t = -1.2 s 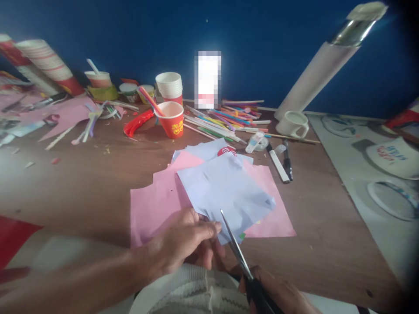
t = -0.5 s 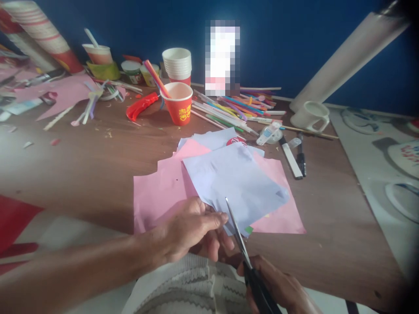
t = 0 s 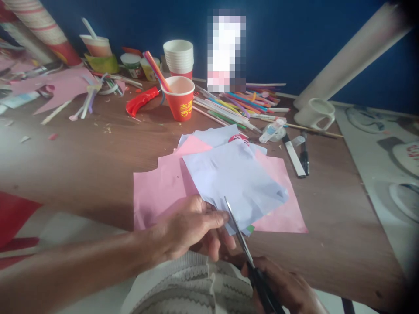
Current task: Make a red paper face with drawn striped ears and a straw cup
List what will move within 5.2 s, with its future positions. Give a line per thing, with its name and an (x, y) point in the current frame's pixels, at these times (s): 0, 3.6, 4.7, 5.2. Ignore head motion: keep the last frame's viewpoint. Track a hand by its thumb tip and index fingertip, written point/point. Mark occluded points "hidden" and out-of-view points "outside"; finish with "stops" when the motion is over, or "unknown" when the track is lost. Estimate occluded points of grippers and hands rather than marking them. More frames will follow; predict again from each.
black-handled scissors: (250, 262) (260, 265) (264, 265) (264, 265)
light blue paper sheet: (234, 183) (226, 187) (219, 186) (221, 187)
left hand: (229, 215)/(230, 242) (229, 220)/(227, 240) (227, 222)/(224, 240) (225, 223)/(220, 243)
right hand: (261, 300)/(241, 277) outside/(250, 289) outside/(255, 291) outside/(255, 289)

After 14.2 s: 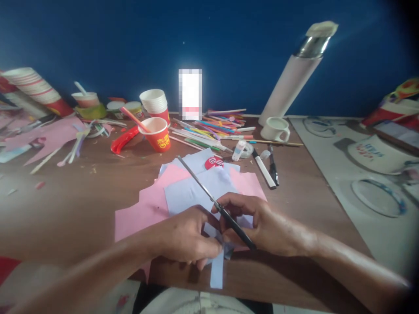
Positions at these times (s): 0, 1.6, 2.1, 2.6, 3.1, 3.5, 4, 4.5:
black-handled scissors: (218, 207) (227, 162) (230, 160) (223, 171) (225, 169) (228, 168) stops
small light blue paper strip: (217, 257) (209, 183) (209, 185) (202, 189) (203, 182) stops
right hand: (224, 237)/(210, 215) (210, 176)/(215, 168) (213, 173)/(218, 168) (209, 187)/(214, 174) (209, 181)/(215, 172) (211, 183)/(217, 172) stops

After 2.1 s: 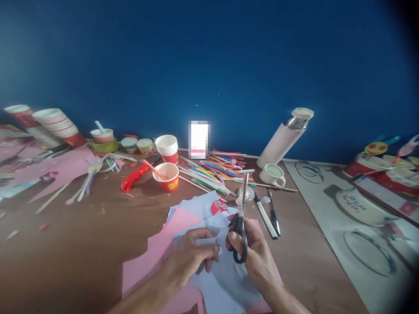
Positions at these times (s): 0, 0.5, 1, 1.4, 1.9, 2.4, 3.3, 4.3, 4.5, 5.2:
black-handled scissors: (240, 218) (234, 227) (235, 224) (237, 223) (239, 224) (238, 224) (239, 221) (236, 223) (236, 224) (233, 243)
small light blue paper strip: (221, 242) (215, 245) (215, 237) (214, 236) (216, 235) (215, 234) (217, 235) (217, 235) (217, 234) (203, 221)
left hand: (217, 249)/(213, 251) (218, 251)/(215, 254) (220, 243)/(218, 250) (220, 244)/(219, 255) (219, 237)/(219, 255) (218, 239)/(218, 255) (215, 239)/(214, 251) (220, 241)/(219, 254) (221, 242)/(220, 251) (201, 224)/(205, 225)
right hand: (226, 233)/(228, 223) (222, 244)/(225, 228) (222, 238)/(225, 226) (223, 239)/(227, 224) (224, 238)/(229, 224) (224, 236)/(229, 224) (229, 230)/(229, 225) (222, 239)/(227, 225) (221, 240)/(227, 226) (235, 266)/(226, 254)

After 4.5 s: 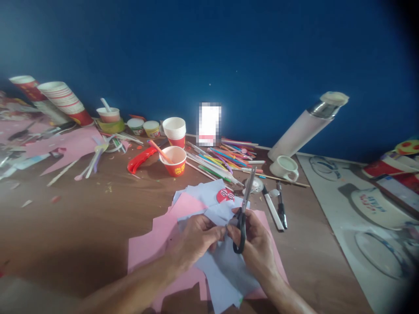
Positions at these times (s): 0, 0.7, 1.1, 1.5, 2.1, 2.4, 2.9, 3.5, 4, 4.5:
black-handled scissors: (243, 212) (241, 230) (235, 240) stops
small light blue paper strip: (223, 221) (210, 207) (209, 209) (209, 210) stops
left hand: (227, 228)/(225, 237) (207, 209)/(212, 210) (210, 212)/(211, 218) (211, 217)/(214, 223) (211, 218)/(214, 225) (211, 218)/(214, 226) (211, 218)/(212, 227) stops
right hand: (227, 227)/(233, 214) (243, 253)/(232, 240) (237, 263)/(233, 254) (235, 260)/(230, 254) (237, 262)/(230, 254) (239, 260)/(235, 255) (234, 264)/(235, 255) (236, 265)/(234, 254) (235, 263)/(238, 257) (235, 263)/(234, 255)

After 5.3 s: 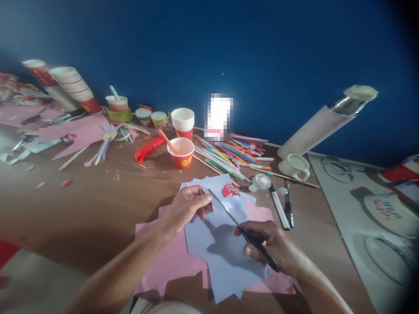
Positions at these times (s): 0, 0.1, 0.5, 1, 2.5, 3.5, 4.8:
black-handled scissors: (242, 229) (242, 229) (241, 230) (239, 229) (244, 208) (245, 225) (237, 214)
small light blue paper strip: (208, 194) (208, 194) (209, 195) (210, 195) (205, 194) (217, 207) (234, 232)
left hand: (213, 197)/(209, 205) (212, 197)/(208, 204) (213, 200)/(209, 207) (215, 200)/(209, 206) (208, 191)/(204, 198) (219, 204)/(211, 210) (235, 225)/(226, 247)
right hand: (240, 251)/(234, 239) (240, 251)/(234, 239) (238, 254)/(234, 244) (240, 251)/(231, 242) (256, 221)/(247, 206) (243, 223)/(241, 215) (237, 225)/(240, 230)

